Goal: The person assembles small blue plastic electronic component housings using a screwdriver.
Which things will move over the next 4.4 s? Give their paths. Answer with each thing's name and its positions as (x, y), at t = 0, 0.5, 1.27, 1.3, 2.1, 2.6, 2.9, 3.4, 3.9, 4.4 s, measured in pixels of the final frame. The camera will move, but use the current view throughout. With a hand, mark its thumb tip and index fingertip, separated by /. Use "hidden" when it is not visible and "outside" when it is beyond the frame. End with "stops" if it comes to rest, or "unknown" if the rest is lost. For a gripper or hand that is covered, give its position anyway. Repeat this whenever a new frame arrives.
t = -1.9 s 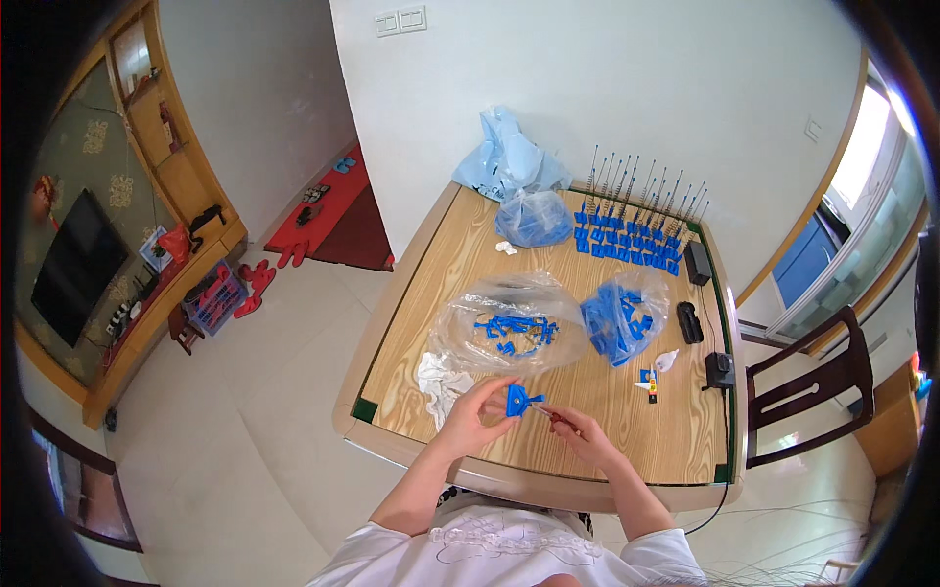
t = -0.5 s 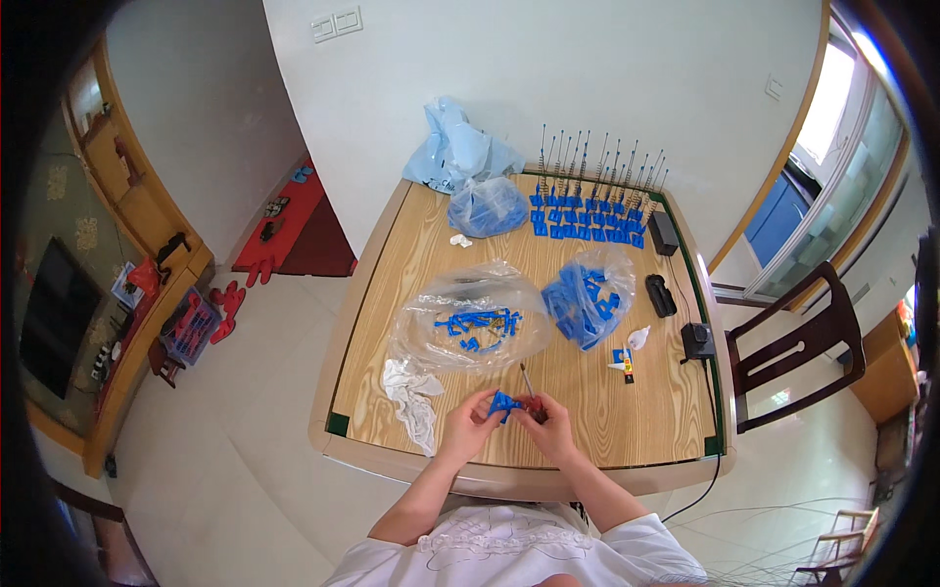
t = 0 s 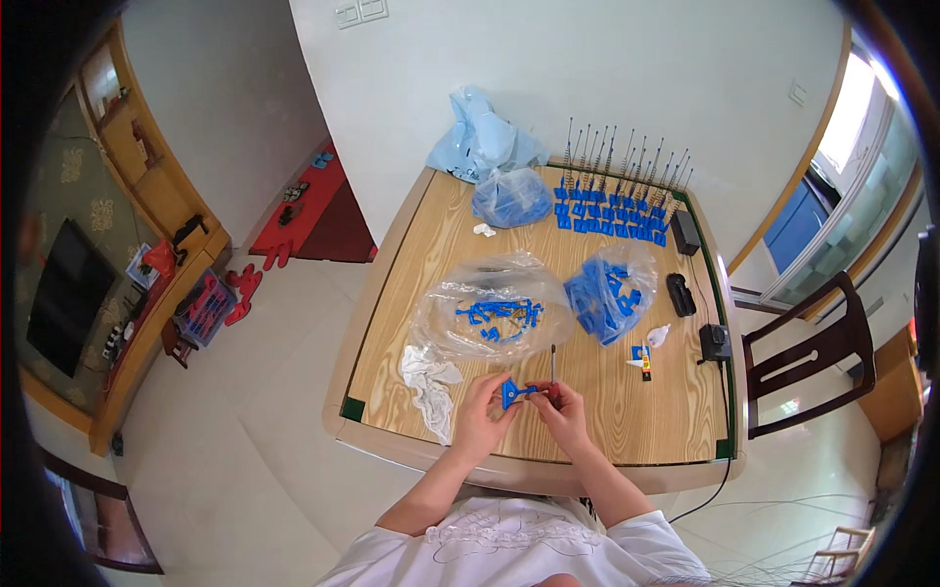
blue plastic housing: (510, 393) (504, 391) (483, 374) (483, 374) (483, 374) (491, 379) (490, 380) (501, 389) stops
red-handled screwdriver: (554, 384) (546, 383) (524, 406) (524, 406) (524, 412) (534, 413) (534, 412) (551, 414) (549, 408) (550, 407)
left hand: (518, 407)/(509, 374) (512, 403)/(504, 370) (481, 384)/(487, 371) (481, 384)/(487, 371) (485, 386)/(480, 360) (492, 391)/(488, 367) (492, 392)/(488, 370) (502, 400)/(493, 377) stops
right hand: (532, 394)/(529, 384) (525, 394)/(525, 387) (536, 420)/(532, 401) (537, 421)/(533, 402) (539, 422)/(524, 418) (545, 419)/(534, 413) (540, 420)/(537, 407) (551, 419)/(553, 413) (559, 416)/(563, 409) (559, 416)/(563, 409)

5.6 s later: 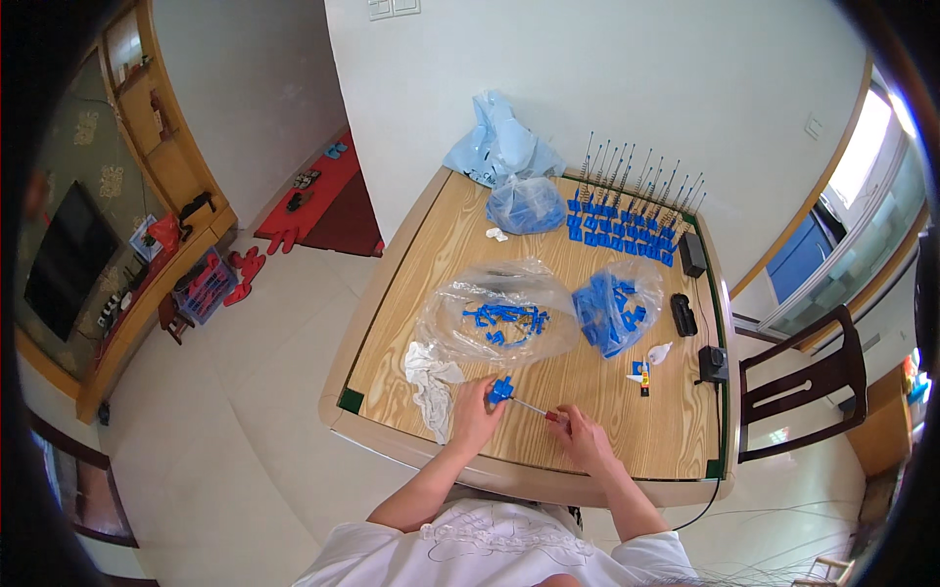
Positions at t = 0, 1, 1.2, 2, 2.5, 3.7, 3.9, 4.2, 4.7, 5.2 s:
right hand: (559, 423)/(561, 413) (559, 428)/(562, 420) (559, 428)/(565, 416) (557, 429)/(562, 418) (568, 426)/(574, 414) (508, 397)/(511, 389) stops

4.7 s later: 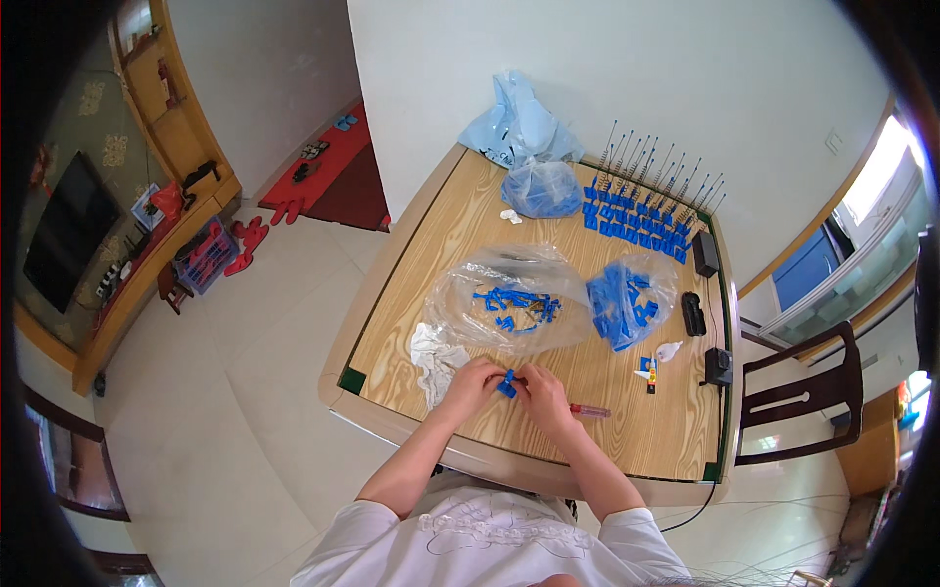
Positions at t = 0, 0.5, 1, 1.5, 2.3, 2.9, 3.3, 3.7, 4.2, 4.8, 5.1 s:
red-handled screwdriver: (573, 408) (573, 408) (573, 408) (573, 408) (573, 408) (573, 408) (573, 408) (573, 408) (565, 400) (545, 384) (553, 400)
left hand: (502, 380)/(505, 374) (509, 397)/(504, 375) (513, 397)/(505, 383) (508, 396)/(506, 379) (514, 398)/(507, 383) (511, 399)/(507, 381) (512, 402)/(507, 384) (512, 405)/(505, 387) (508, 400)/(508, 379) stops
right hand: (515, 383)/(521, 377) (516, 385)/(523, 378) (523, 387)/(523, 373) (524, 391)/(521, 375) (524, 391)/(520, 381) (524, 391)/(521, 383) (525, 395)/(521, 386) (524, 395)/(518, 385) (554, 404)/(557, 384) (532, 399)/(538, 389) (534, 408)/(539, 402)

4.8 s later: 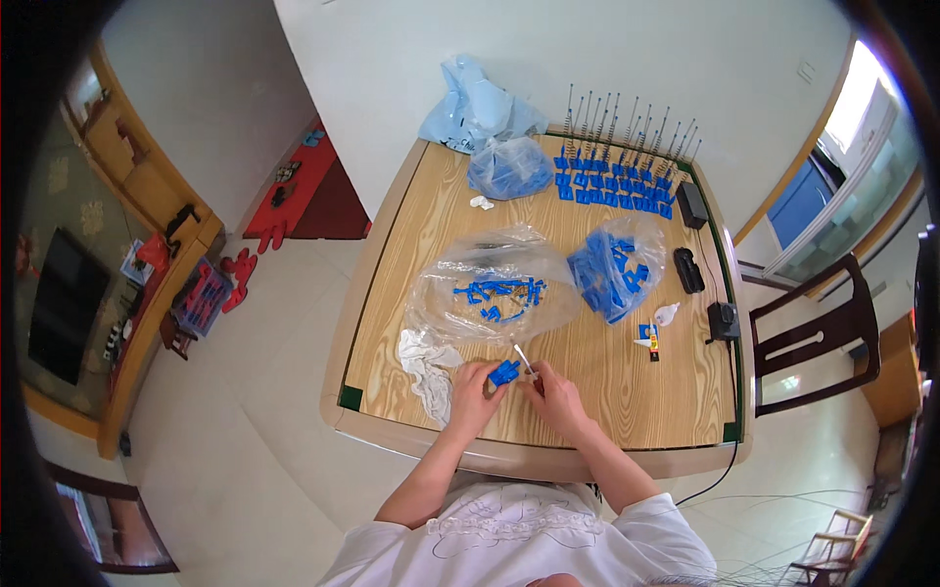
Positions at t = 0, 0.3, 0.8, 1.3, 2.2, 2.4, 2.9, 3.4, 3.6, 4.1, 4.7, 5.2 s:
red-handled screwdriver: (533, 374) (543, 389) (529, 376) (527, 376) (543, 367) (551, 365) (572, 360) (538, 385) (546, 378) (536, 388) stops
small blue plastic plunger: hidden hidden hidden hidden (531, 367) (539, 372) (564, 368) stops
right hand: (530, 387)/(535, 375) (533, 396)/(538, 389) (517, 380)/(524, 377) (518, 383)/(525, 373) (536, 373)/(535, 360) (548, 375)/(548, 363) (567, 376)/(567, 356) (548, 401)/(537, 377) (550, 397)/(541, 373) (541, 402)/(530, 380) stops

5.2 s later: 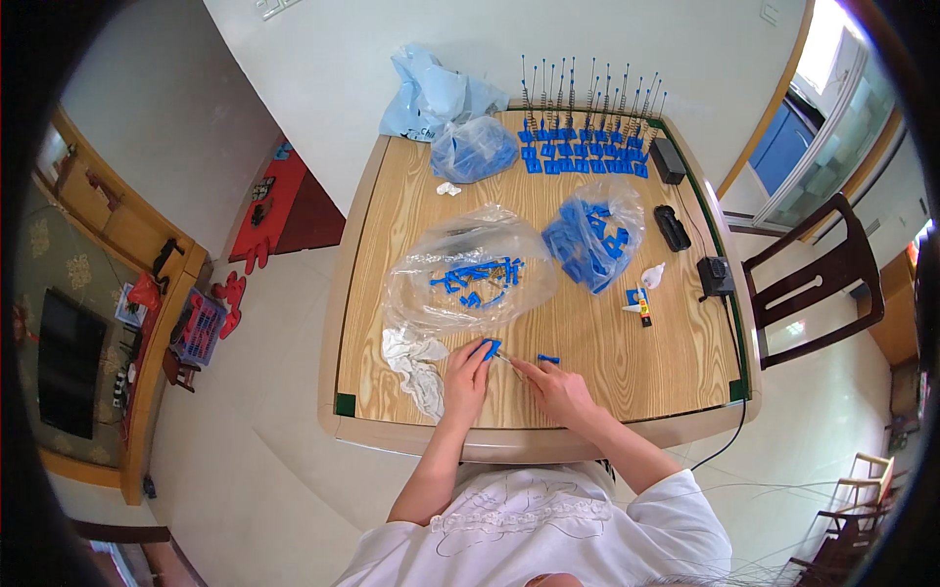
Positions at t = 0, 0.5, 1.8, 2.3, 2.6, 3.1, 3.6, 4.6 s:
blue plastic housing: (491, 349) (489, 348) (487, 345) (489, 348) (491, 347) (496, 354) (488, 349) (464, 362)
red-handled screwdriver: (523, 368) (524, 370) (537, 352) (523, 366) (522, 367) (530, 363) (510, 348) (574, 336)
left hand: (488, 359)/(490, 344) (486, 359)/(487, 345) (485, 355)/(485, 342) (486, 357)/(485, 344) (487, 358)/(487, 344) (493, 364)/(493, 349) (487, 363)/(484, 344) (453, 346)/(472, 345)
right hand: (531, 381)/(517, 359) (531, 377)/(514, 357) (542, 373)/(525, 346) (540, 388)/(517, 358) (542, 387)/(518, 359) (537, 373)/(532, 350) (497, 359)/(505, 346) (566, 344)/(564, 325)

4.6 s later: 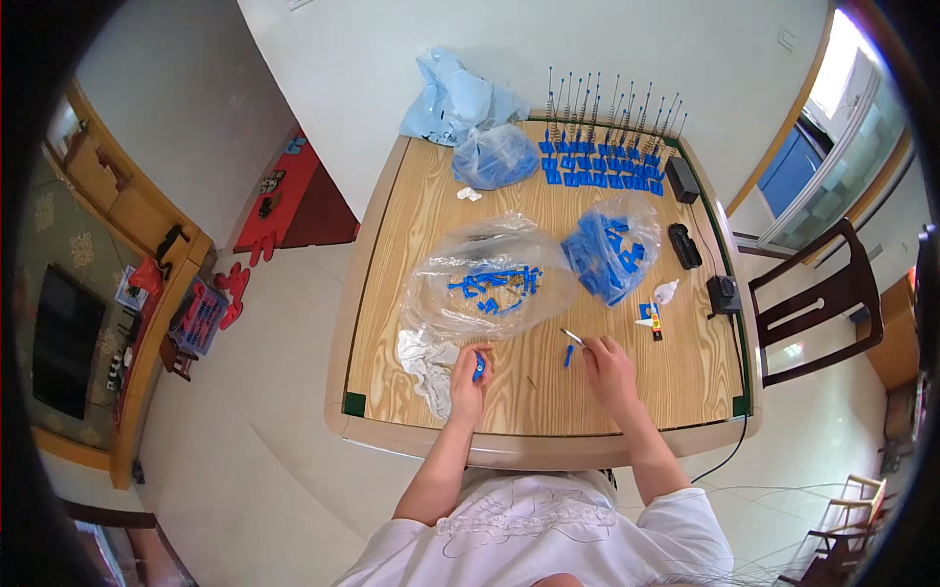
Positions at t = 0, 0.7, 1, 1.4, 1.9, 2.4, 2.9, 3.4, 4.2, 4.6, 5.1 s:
red-handled screwdriver: (589, 346) (516, 384) (517, 384) (517, 383) (601, 348) (612, 349) stops
thin metal rod: hidden hidden hidden hidden hidden hidden hidden (498, 368) (572, 388) (571, 381) (582, 380)
left hand: (469, 351)/(487, 351) (471, 351)/(490, 363) (471, 352)/(488, 366) (473, 353)/(485, 369) (469, 352)/(482, 361) (471, 351)/(482, 360) (467, 350)/(479, 359) (462, 350)/(479, 359) (470, 351)/(485, 363) (483, 354)/(488, 367) (495, 355)/(495, 365)
right hand: (581, 354)/(579, 335) (528, 399)/(507, 376) (529, 402)/(506, 375) (527, 402)/(507, 374) (596, 356)/(585, 339) (474, 279)/(468, 274) (472, 286)/(464, 278) (506, 377)/(502, 368) (511, 383)/(505, 375) (508, 380)/(503, 374) (512, 380)/(511, 378)

